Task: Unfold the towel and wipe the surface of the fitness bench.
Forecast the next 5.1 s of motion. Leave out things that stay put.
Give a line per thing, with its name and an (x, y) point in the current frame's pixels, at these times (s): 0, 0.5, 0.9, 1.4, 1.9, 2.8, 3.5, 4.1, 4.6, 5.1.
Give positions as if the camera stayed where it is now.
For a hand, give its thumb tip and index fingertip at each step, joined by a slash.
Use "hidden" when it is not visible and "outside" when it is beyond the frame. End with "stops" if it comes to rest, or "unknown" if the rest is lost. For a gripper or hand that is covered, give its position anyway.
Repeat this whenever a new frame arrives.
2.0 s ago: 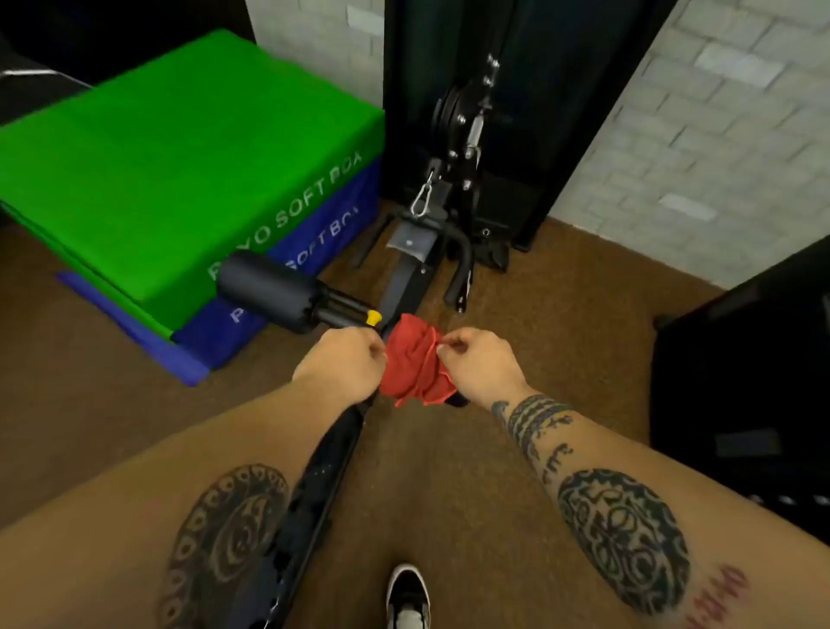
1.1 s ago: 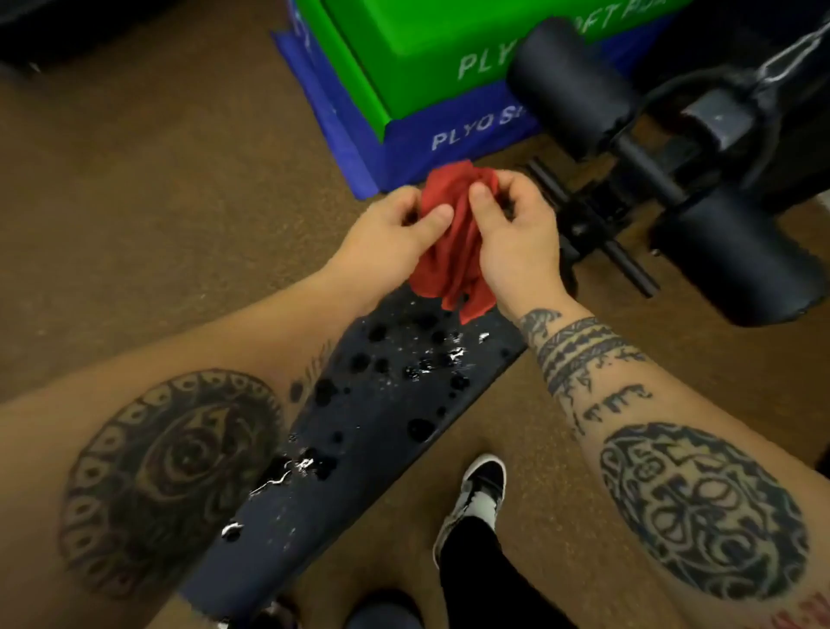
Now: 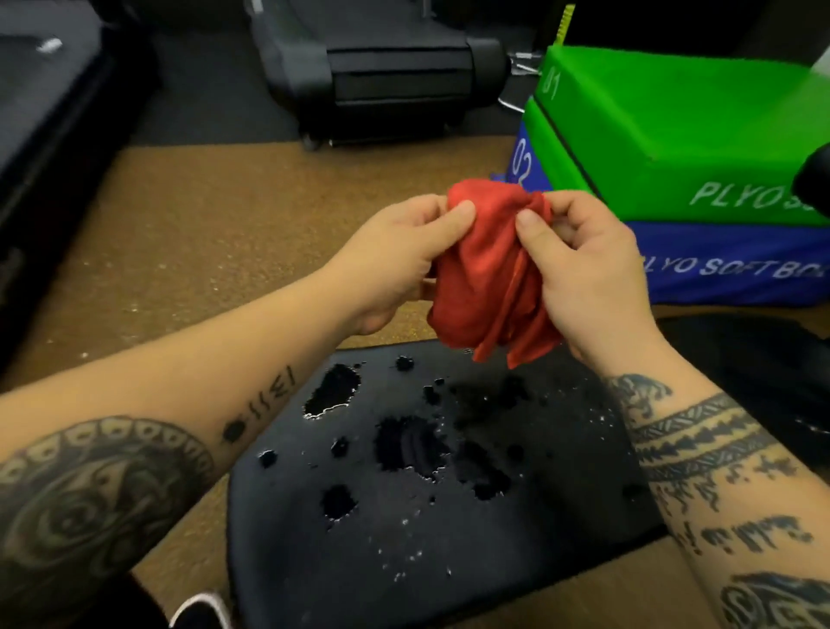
red towel: (490, 272) (477, 334) (413, 415) (385, 403) (384, 383) (331, 288) (313, 403) (320, 389) (252, 428) (267, 475)
left hand: (477, 209)/(482, 220) (480, 247)/(482, 233) (396, 338)/(392, 317) (270, 384)/(287, 364) (273, 389)/(288, 364) (330, 263)/(335, 250) (265, 364)/(281, 343) (261, 413)/(280, 363) (202, 392)/(239, 374) (246, 417)/(266, 381)
right hand: (521, 208)/(517, 214) (499, 238)/(488, 234) (402, 316)/(392, 316) (355, 346)/(358, 339) (351, 331)/(347, 322) (338, 247)/(334, 237) (307, 419)/(296, 366) (317, 403)/(302, 374) (243, 429)/(235, 412) (264, 487)/(245, 458)

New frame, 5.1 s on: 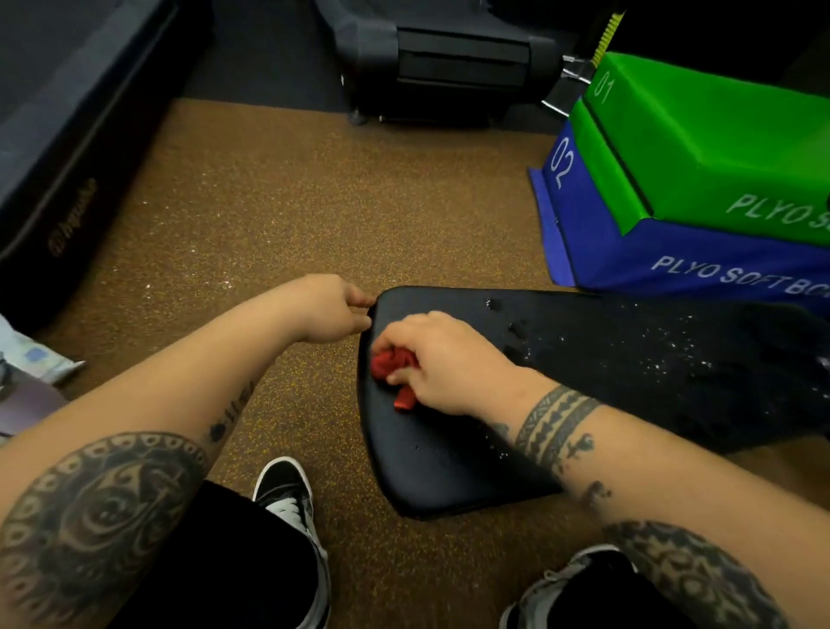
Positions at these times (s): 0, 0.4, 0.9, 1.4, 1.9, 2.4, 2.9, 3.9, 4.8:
red towel: (393, 370) (402, 384) (384, 434) (414, 492) (444, 357) (469, 374) (421, 394) (520, 458) (660, 369)
left hand: (370, 325)/(378, 302) (377, 360)/(385, 331) (375, 358)/(367, 313) (401, 371)/(414, 319) (412, 364)/(416, 323) (434, 350)/(397, 297) (417, 346)/(396, 291) (458, 389)/(460, 331) (681, 349)/(675, 326)
right hand: (391, 379)/(376, 355) (399, 396)/(396, 367) (390, 447)/(376, 418) (414, 507)/(389, 469) (441, 365)/(441, 334) (465, 385)/(456, 363) (420, 414)/(408, 384) (510, 469)/(505, 434) (700, 324)/(666, 308)

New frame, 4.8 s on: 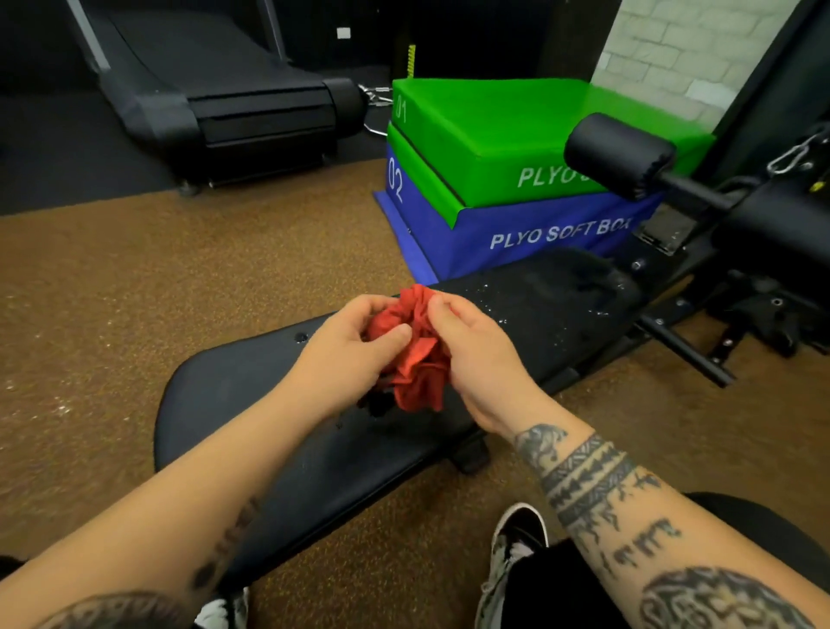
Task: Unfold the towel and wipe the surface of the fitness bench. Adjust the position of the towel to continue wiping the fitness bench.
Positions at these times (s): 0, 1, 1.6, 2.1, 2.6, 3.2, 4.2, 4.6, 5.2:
red towel: (412, 353) (479, 314) (540, 285) (501, 251) (471, 271) (467, 277) (442, 293) (405, 315) (386, 408)
left hand: (416, 331)/(413, 312) (436, 247)/(460, 242) (518, 264)/(519, 254) (458, 236)/(440, 229) (442, 213)/(435, 258) (457, 177)/(478, 222) (405, 241)/(398, 230) (399, 282)/(408, 261) (276, 390)/(271, 367)
right hand: (422, 304)/(408, 298) (524, 318)/(500, 277) (590, 201)/(579, 209) (585, 216)/(585, 228) (583, 228)/(581, 213) (469, 213)/(442, 207) (464, 234)/(445, 257) (411, 267)/(402, 263) (402, 421)/(379, 403)

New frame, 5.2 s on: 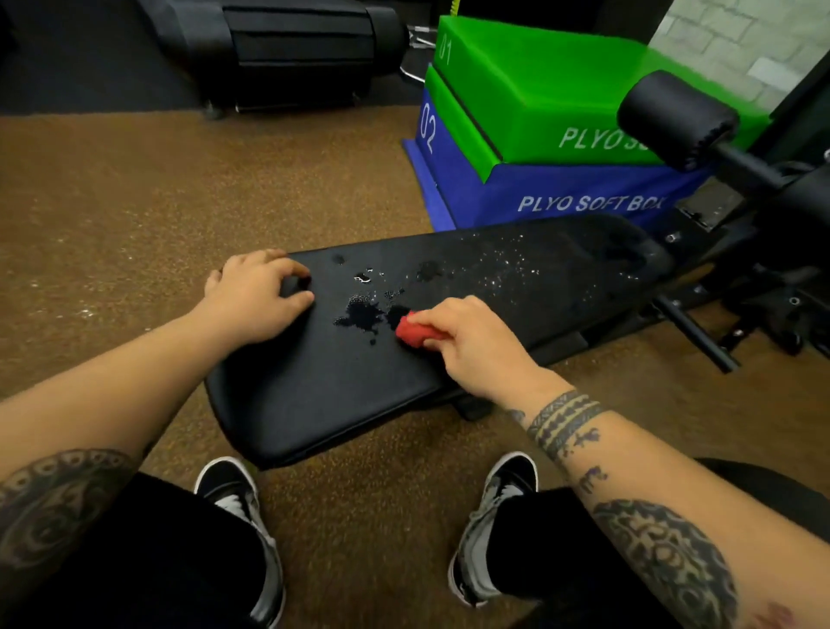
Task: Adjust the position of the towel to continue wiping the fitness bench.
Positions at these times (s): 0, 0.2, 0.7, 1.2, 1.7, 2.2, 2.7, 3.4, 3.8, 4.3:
red towel: (418, 331) (442, 307) (426, 302) (409, 303) (461, 334) (415, 369) (393, 312) (383, 295) (363, 302) (367, 328)
left hand: (315, 299)/(308, 280) (312, 295)/(307, 279) (309, 304)/(308, 280) (316, 312)/(309, 291) (345, 336)/(345, 305) (322, 313)/(320, 299) (322, 336)/(317, 299) (299, 326)/(292, 282) (294, 321)/(295, 281) (292, 322)/(294, 286)
right hand: (431, 343)/(411, 325) (446, 307)/(426, 285) (440, 308)/(412, 290) (424, 305)/(394, 300) (472, 345)/(448, 318) (416, 378)/(412, 348) (396, 300)/(397, 281) (385, 281)/(374, 269) (368, 300)/(344, 291) (381, 327)/(351, 319)

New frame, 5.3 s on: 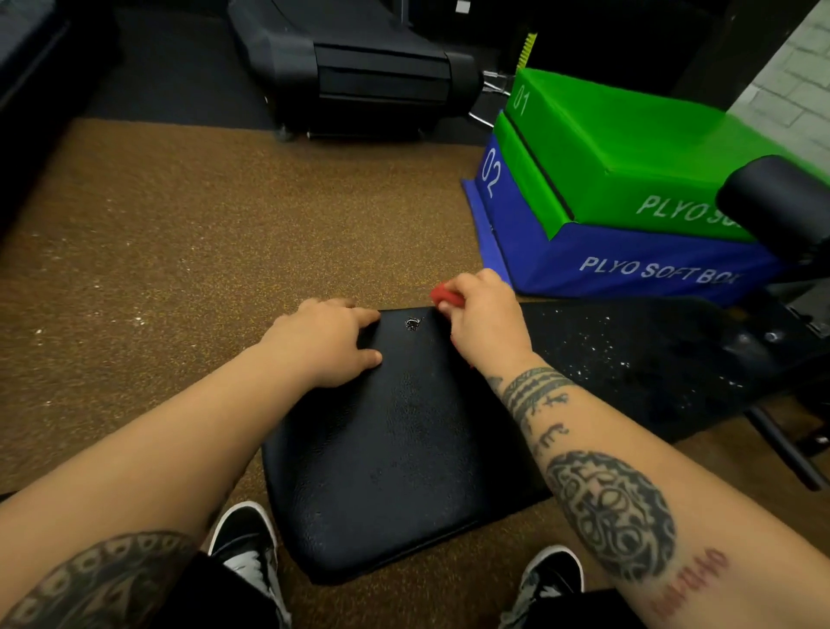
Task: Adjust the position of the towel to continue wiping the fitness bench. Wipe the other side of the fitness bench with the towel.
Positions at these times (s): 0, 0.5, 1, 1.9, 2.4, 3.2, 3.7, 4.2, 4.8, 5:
red towel: (446, 297) (436, 287) (442, 316) (515, 358) (613, 402) (656, 449) (652, 444) (630, 424) (644, 463) (627, 448)
left hand: (383, 358)/(378, 311) (369, 355)/(364, 309) (367, 354)/(362, 313) (522, 295)/(529, 293) (589, 350)/(615, 318) (519, 356)/(521, 335) (456, 337)/(462, 321) (457, 340)/(463, 332) (444, 327)/(448, 318) (442, 327)/(446, 320)
right hand: (444, 305)/(447, 296) (429, 286)/(432, 277) (429, 314)/(424, 293) (537, 307)/(517, 305) (623, 354)/(614, 333) (664, 425)/(654, 410) (655, 423)/(642, 404) (628, 435)/(618, 407) (637, 421)/(628, 412) (622, 426)/(616, 409)

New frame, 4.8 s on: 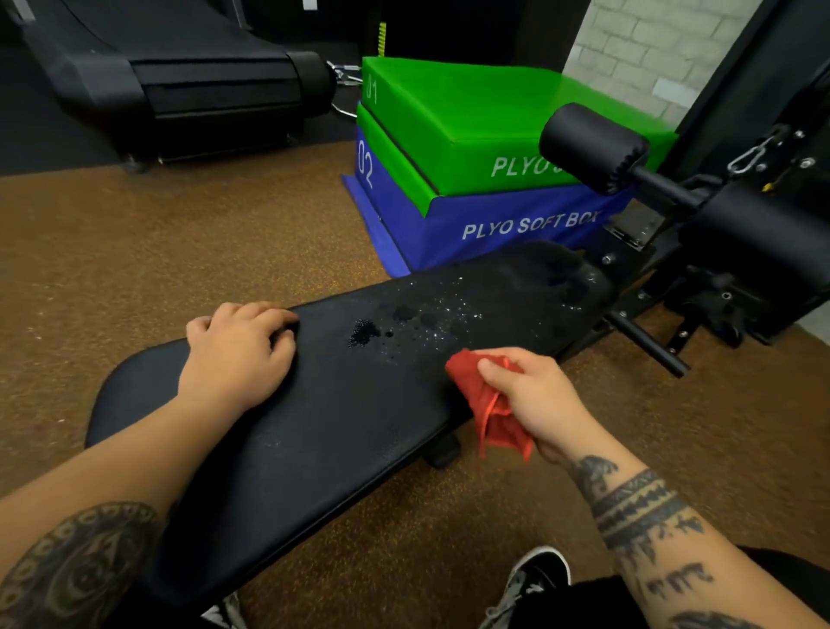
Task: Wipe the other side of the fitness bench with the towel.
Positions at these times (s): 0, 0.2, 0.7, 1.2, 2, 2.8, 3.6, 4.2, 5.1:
red towel: (488, 399) (476, 391) (437, 415) (416, 348) (379, 299) (354, 332) (376, 417) (381, 429) (453, 399)
left hand: (288, 326)/(297, 316) (286, 327)/(295, 319) (286, 329)/(293, 320) (285, 330)/(292, 317) (286, 332)/(293, 319) (272, 329)/(288, 309) (261, 310)/(259, 280) (272, 318)/(267, 290) (402, 369)/(394, 342)
right hand: (475, 364)/(468, 359) (467, 372)/(463, 359) (431, 407)/(419, 380) (412, 316)/(414, 311) (378, 298)/(368, 283) (353, 325)/(336, 313) (387, 411)/(359, 408) (398, 431)/(369, 423) (453, 400)/(435, 385)

